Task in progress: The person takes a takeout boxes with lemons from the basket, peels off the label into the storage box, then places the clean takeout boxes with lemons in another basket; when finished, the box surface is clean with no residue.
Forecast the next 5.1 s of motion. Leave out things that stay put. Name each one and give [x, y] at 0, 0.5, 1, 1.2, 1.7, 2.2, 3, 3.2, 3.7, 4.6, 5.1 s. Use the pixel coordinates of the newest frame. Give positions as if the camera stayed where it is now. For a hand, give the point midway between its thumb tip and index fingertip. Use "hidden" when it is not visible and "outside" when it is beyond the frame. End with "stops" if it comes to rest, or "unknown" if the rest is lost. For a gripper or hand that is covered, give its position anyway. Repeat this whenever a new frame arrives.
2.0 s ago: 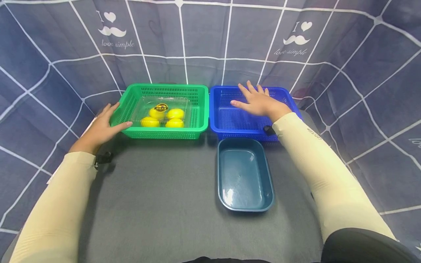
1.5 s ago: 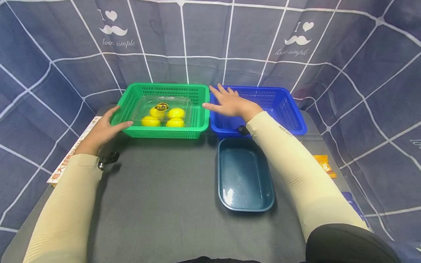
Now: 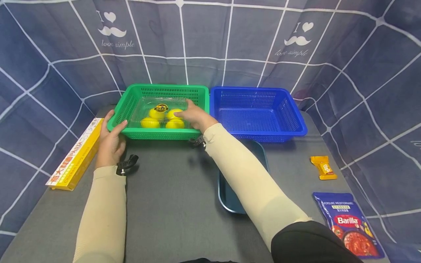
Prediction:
clear plastic takeout box with lemons: [162, 114] [161, 114] [161, 114] [161, 114] [160, 113] [161, 109] [163, 101] [162, 100] [161, 109] [161, 143] [167, 163]
round black and gold label sticker: [161, 108] [161, 108] [161, 108] [161, 108] [160, 107] [161, 100] [164, 91] [163, 91] [161, 98] [161, 132] [165, 150]
right hand: [178, 105] [178, 105] [177, 107] [177, 108] [177, 106] [178, 100] [185, 92] [186, 92] [188, 99] [192, 131] [197, 149]

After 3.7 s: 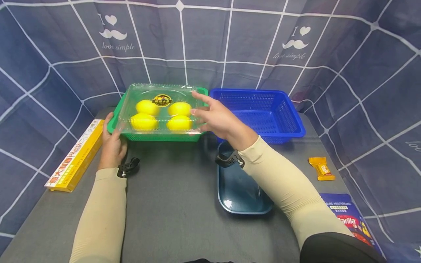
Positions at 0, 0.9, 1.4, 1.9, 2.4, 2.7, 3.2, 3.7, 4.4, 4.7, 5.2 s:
clear plastic takeout box with lemons: [161, 110] [161, 145] [167, 164] [171, 173] [172, 173] [171, 171] stops
round black and gold label sticker: [162, 100] [161, 133] [166, 151] [170, 161] stops
left hand: [115, 116] [113, 117] [113, 117] [114, 117] [114, 117] [114, 117] [115, 117] [114, 117] [99, 121] [101, 135] [131, 157]
right hand: [189, 101] [193, 133] [198, 150] [200, 160] [198, 162] [197, 162] [194, 162] stops

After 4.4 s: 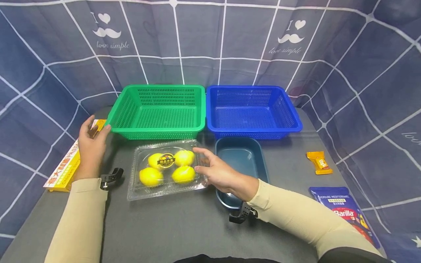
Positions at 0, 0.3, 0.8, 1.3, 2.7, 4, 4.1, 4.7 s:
left hand: [96, 120] [97, 134] [129, 156] [137, 163] stops
right hand: [191, 160] [191, 160] [191, 160] [191, 160] [191, 162] [168, 156] [166, 157] [164, 159]

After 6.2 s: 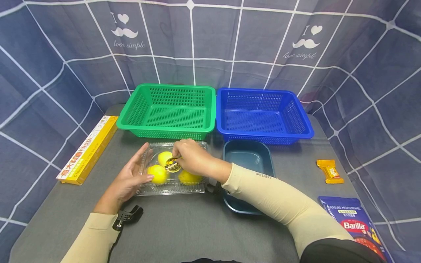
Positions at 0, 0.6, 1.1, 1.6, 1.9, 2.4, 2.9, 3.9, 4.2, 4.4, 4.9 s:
round black and gold label sticker: [173, 165] [169, 164] [170, 162] [174, 161] [179, 157] [194, 145] [215, 138] [245, 156] [245, 159] stops
right hand: [174, 160] [170, 159] [171, 158] [174, 155] [180, 151] [197, 140] [219, 134] [249, 152] stops

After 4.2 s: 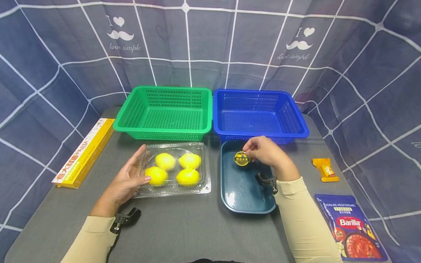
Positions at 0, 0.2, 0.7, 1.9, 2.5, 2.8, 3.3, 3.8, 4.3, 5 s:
right hand: [245, 155] [245, 156] [247, 155] [255, 139] [301, 130] [296, 135] [286, 134] stops

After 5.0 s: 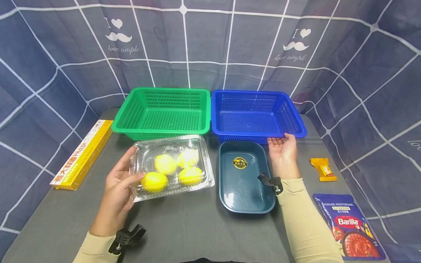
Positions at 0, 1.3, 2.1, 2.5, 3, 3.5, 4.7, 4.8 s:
clear plastic takeout box with lemons: [172, 167] [192, 117] [206, 97] [225, 99] [242, 102] [245, 110] [251, 115] [251, 116]
left hand: [135, 162] [154, 104] [174, 83] [197, 85] [218, 86] [223, 92] [234, 101] [234, 101]

